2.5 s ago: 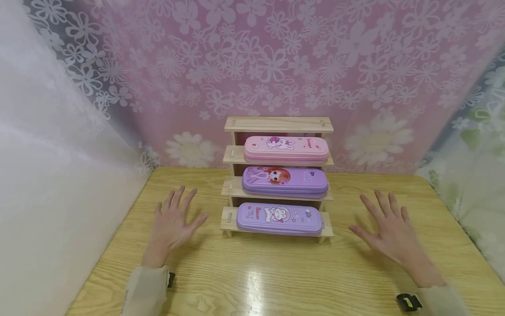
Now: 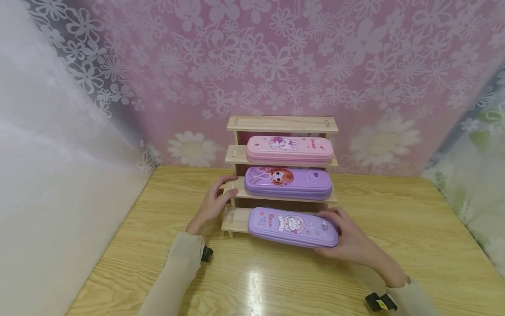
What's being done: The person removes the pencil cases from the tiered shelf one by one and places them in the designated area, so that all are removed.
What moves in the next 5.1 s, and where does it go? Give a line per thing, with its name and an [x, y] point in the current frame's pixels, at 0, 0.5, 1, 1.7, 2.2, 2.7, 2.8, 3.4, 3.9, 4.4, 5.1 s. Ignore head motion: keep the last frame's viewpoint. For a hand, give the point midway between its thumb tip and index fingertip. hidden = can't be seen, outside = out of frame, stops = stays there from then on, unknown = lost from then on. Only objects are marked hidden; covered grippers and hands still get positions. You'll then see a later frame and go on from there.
lavender bunny pencil case: [294, 226] [304, 229] [320, 230] [345, 229] [363, 232] [379, 231] [381, 229] [383, 209] [373, 199] [359, 200] [356, 203]
right hand: [319, 232] [330, 234] [346, 232] [374, 233] [394, 237] [411, 238] [413, 237] [409, 220] [392, 210] [376, 217] [369, 221]

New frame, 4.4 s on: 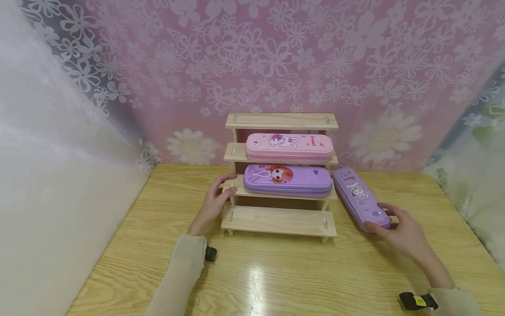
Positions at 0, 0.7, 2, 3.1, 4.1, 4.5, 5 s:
right hand: [376, 214] [369, 218] [365, 202] [333, 182] [325, 193] [314, 188] [312, 192]

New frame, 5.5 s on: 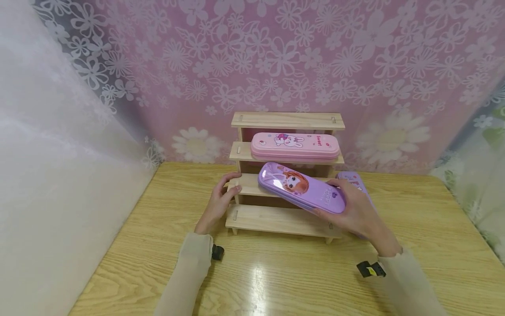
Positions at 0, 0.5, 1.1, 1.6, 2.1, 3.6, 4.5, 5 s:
purple pencil case with cartoon girl: [301, 188] [315, 192] [337, 197] [358, 199] [368, 202] [407, 191] [406, 198] [394, 202]
right hand: [325, 198] [340, 204] [364, 212] [384, 215] [393, 220] [427, 210] [424, 213] [412, 215]

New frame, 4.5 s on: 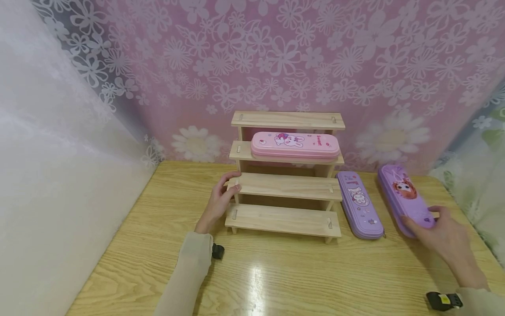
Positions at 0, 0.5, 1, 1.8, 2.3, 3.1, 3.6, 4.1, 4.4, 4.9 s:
purple pencil case with cartoon girl: [406, 198] [393, 202] stops
right hand: [423, 214] [411, 215] [411, 214] [406, 193] [384, 181] [359, 163] [342, 153] [327, 150] [327, 152] [331, 164]

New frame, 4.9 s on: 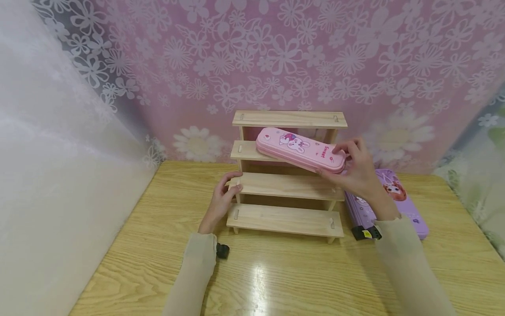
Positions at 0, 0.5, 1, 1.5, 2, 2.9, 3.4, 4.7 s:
pink bunny pencil case: [301, 149] [308, 155] [314, 162] [324, 169] [349, 172] [389, 174] [408, 180] [439, 196]
right hand: [333, 164] [336, 169] [340, 177] [348, 187] [371, 192] [410, 198] [427, 203] [457, 214]

